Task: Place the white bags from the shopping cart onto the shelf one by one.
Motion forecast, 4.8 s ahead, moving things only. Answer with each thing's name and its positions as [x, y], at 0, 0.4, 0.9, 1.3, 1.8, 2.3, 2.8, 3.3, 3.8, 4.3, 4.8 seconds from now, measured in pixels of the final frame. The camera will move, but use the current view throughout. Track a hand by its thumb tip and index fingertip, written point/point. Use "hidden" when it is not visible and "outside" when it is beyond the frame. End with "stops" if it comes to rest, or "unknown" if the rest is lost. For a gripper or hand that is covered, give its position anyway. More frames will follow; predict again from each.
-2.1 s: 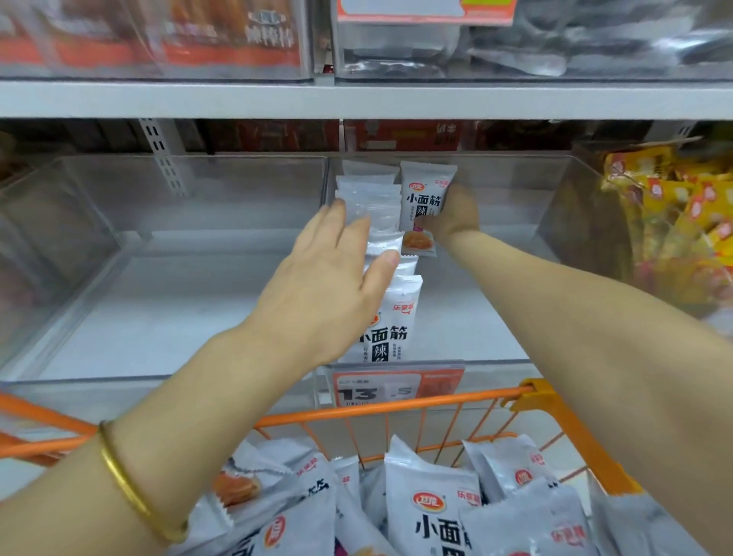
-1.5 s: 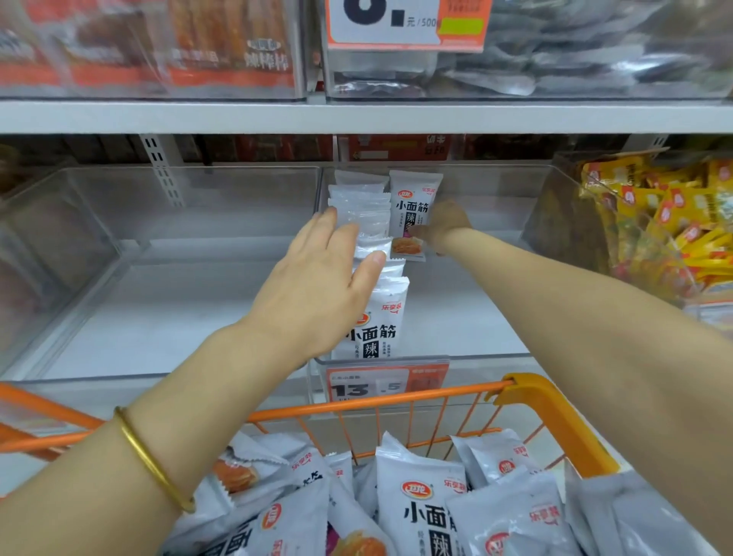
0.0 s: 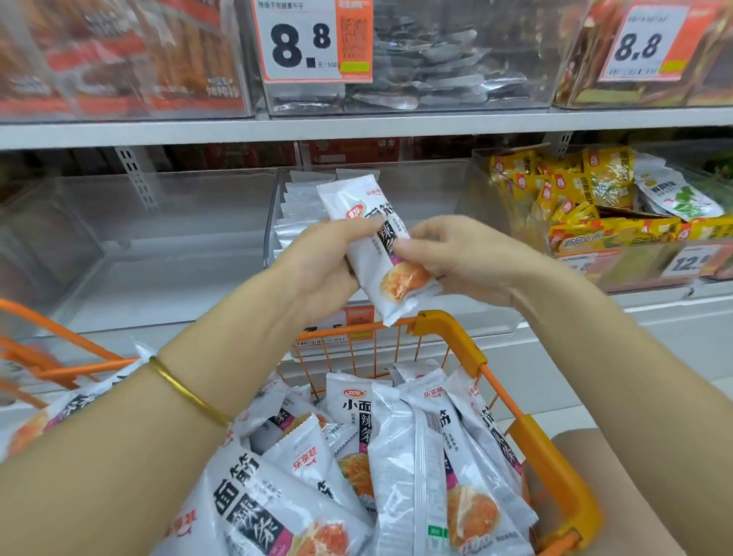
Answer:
white snack bag: [378, 246] [369, 240] [358, 214] [333, 202] stops
white snack bag: [415, 374] [415, 374] [415, 374] [415, 374] [415, 374] [422, 389] [397, 335] [382, 262] [363, 221] [360, 219] [352, 184]
white snack bag: [467, 470] [467, 470] [467, 470] [467, 470] [467, 470] [467, 470] hidden hidden hidden hidden [432, 411]
left hand: [385, 221]/[396, 216] [347, 184]/[364, 203] [327, 228]/[317, 204] [330, 229]/[317, 204] [334, 221]/[321, 190] [371, 253]/[373, 237] [378, 291]/[364, 257] [323, 265]/[317, 239] [341, 294]/[338, 251] [337, 294]/[336, 254] [347, 281]/[356, 261]
right hand: [386, 248]/[391, 259] [379, 254]/[376, 259] [362, 242]/[370, 231] [357, 228]/[361, 228] [364, 222]/[382, 213] [412, 389]/[446, 381] [388, 270]/[395, 273] [380, 253]/[374, 254] [363, 222]/[373, 210] [359, 227]/[384, 212] [403, 361]/[412, 365]

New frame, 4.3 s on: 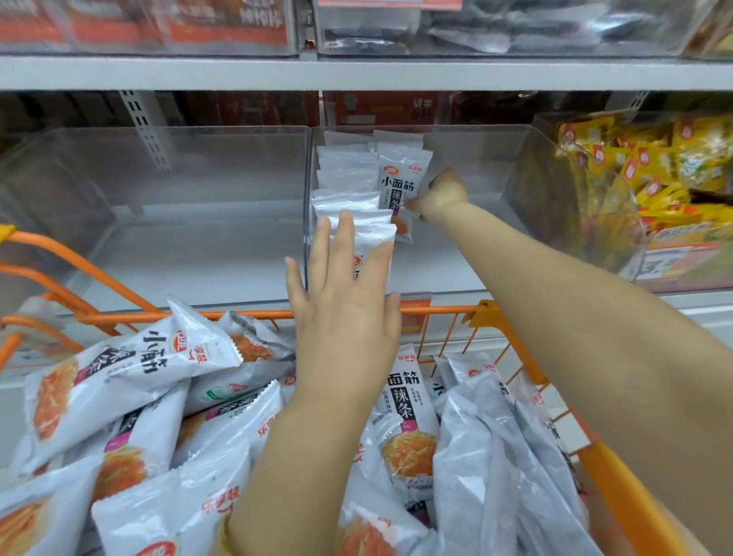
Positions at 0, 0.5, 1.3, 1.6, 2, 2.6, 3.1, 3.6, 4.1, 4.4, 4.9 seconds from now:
white snack bag: [400, 191] [405, 151] [405, 151] [405, 151] [405, 151] [405, 151] [405, 151] [405, 151] [405, 151] hidden hidden
white snack bag: hidden [522, 449] [570, 384] [503, 311] [480, 204] [403, 203] [432, 211] stops
white snack bag: [533, 476] [533, 476] [533, 476] [533, 476] [533, 476] [533, 476] [533, 476] [524, 488] [496, 314] [460, 310] [412, 321]
left hand: [391, 287]/[390, 238] [409, 275]/[420, 249] [524, 319]/[502, 291] [459, 259]/[451, 251] [410, 263]/[400, 232] [392, 283]/[395, 253] [391, 280]/[394, 251] [397, 279]/[406, 251] [487, 285]/[475, 246] [450, 287]/[433, 236] [401, 228]/[403, 240]
right hand: [401, 201]/[429, 185] [471, 374]/[477, 375] [437, 200]/[476, 219] [439, 238]/[443, 264] [451, 195]/[458, 195] [397, 202]/[420, 188] [438, 203]/[456, 183] [471, 375]/[468, 350] [510, 240]/[499, 211] [474, 208]/[477, 201] [404, 319]/[408, 299]

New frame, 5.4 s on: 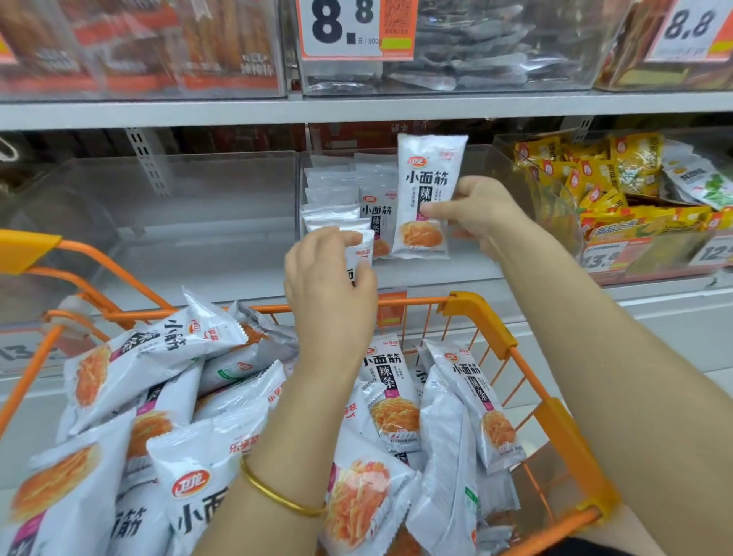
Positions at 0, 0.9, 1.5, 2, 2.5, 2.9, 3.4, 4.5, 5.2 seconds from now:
white snack bag: [425, 196] [390, 222] [390, 222] [390, 222] [390, 222] [390, 222] [390, 222] [390, 222] hidden
white snack bag: hidden hidden [435, 370] [445, 301] [399, 268] [417, 207] [384, 233] [390, 191] [390, 191]
white snack bag: [444, 464] [444, 464] [444, 464] [444, 464] [444, 464] [444, 464] [444, 464] [482, 475] [432, 312]
left hand: [354, 259]/[356, 232] [363, 275]/[369, 241] [387, 273]/[401, 250] [462, 273]/[441, 264] [392, 263]/[388, 241] [370, 260]/[374, 238] [369, 278]/[377, 251] [378, 273]/[392, 253] [394, 252]/[393, 249]
right hand: [419, 211]/[423, 200] [396, 236]/[418, 219] [428, 341]/[434, 344] [447, 233]/[458, 249] [403, 276]/[404, 270] [411, 228]/[412, 215] [387, 239]/[399, 231] [479, 467]/[442, 435] [423, 281]/[430, 290]

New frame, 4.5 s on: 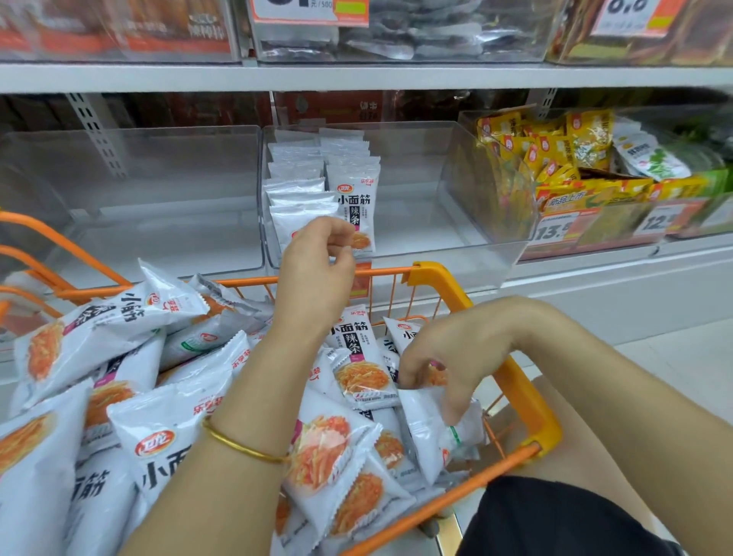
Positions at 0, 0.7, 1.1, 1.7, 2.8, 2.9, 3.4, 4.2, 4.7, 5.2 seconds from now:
white snack bag: [441, 426] [391, 277] [407, 199] [356, 243] [351, 211] [352, 216] [350, 206] [350, 206] [350, 206] hidden
white snack bag: [415, 347] [415, 347] [415, 347] [415, 347] [415, 347] [415, 347] [415, 347] [407, 299] [376, 266] [358, 213]
left hand: [341, 244]/[354, 223] [355, 221]/[354, 219] [373, 214]/[352, 206] [366, 215]/[364, 214] [337, 256]/[348, 236] [338, 256]/[349, 236] [333, 257]/[347, 236] [382, 224]/[381, 253] [357, 214]/[353, 227] [335, 252]/[349, 239]
right hand: [439, 420]/[406, 395] [384, 248]/[391, 258] [397, 221]/[415, 200] [374, 237]/[357, 242] [368, 222]/[373, 207] [367, 229]/[370, 213] [380, 233]/[389, 226] [407, 267]/[431, 279] [386, 263]/[399, 272] [371, 229]/[378, 229]

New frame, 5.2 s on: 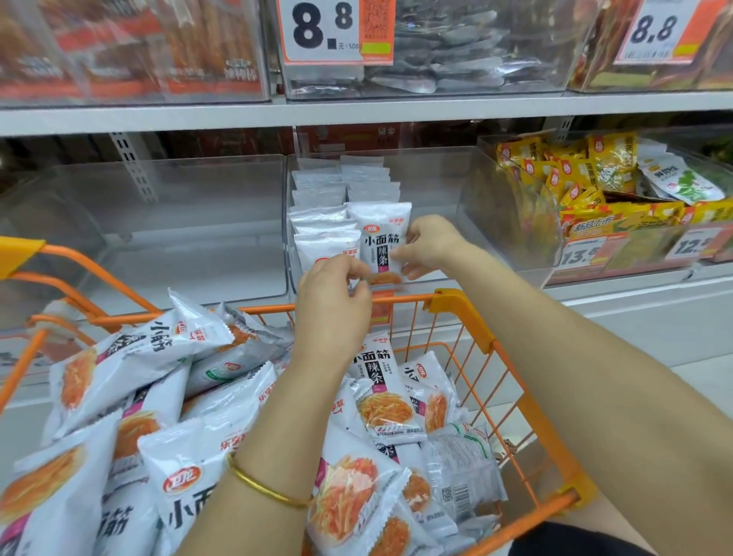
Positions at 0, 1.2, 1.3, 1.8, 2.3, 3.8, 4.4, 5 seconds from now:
white snack bag: [381, 390] [413, 374] [434, 351] [401, 229] [387, 251] [372, 248] hidden hidden
white snack bag: hidden [392, 442] [392, 442] [392, 442] [392, 442] [419, 208] [389, 251] [389, 251]
white snack bag: [431, 392] [431, 392] [431, 392] [431, 392] [431, 392] [431, 392] [431, 392] [437, 411]
left hand: [358, 279]/[371, 267] [347, 276]/[364, 261] [343, 273]/[361, 257] [345, 276]/[360, 258] [347, 280]/[363, 262] [353, 281]/[370, 266] stops
right hand: [392, 254]/[398, 253] [393, 351]/[397, 350] [417, 328]/[418, 324] [394, 235]/[400, 219] [390, 262]/[407, 258] [424, 211]/[443, 187] [409, 255]/[431, 230] [392, 402]/[405, 384]

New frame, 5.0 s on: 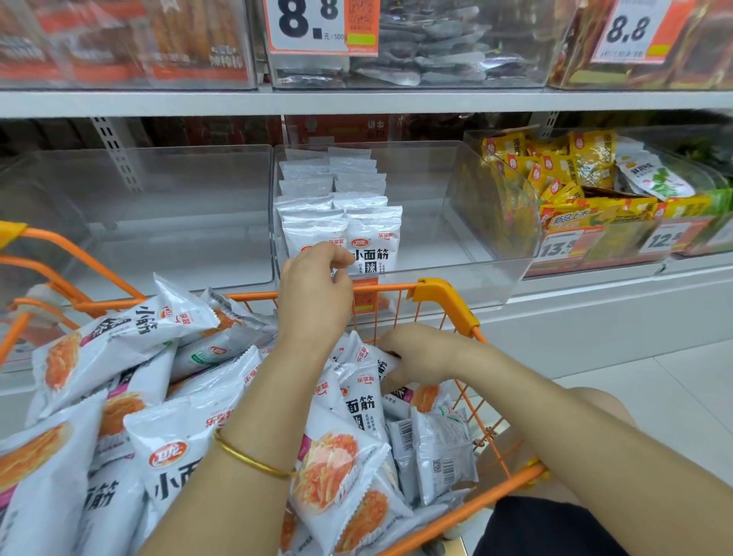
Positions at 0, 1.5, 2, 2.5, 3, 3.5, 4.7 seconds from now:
white snack bag: [417, 392] [398, 189] [392, 177] stops
white snack bag: hidden [409, 362] [409, 362] [409, 362] [404, 372] [417, 350] [453, 187]
left hand: [334, 271]/[352, 256] [381, 281]/[391, 272] [371, 281]/[391, 268] [366, 275]/[384, 261] [363, 273]/[383, 257] [396, 254]/[403, 258] [382, 267]/[390, 249]
right hand: [376, 387]/[389, 370] [403, 186]/[409, 178] [396, 185]/[411, 175] [410, 241]/[407, 238] [408, 342]/[396, 346] [416, 327]/[418, 329] [447, 192]/[447, 198]

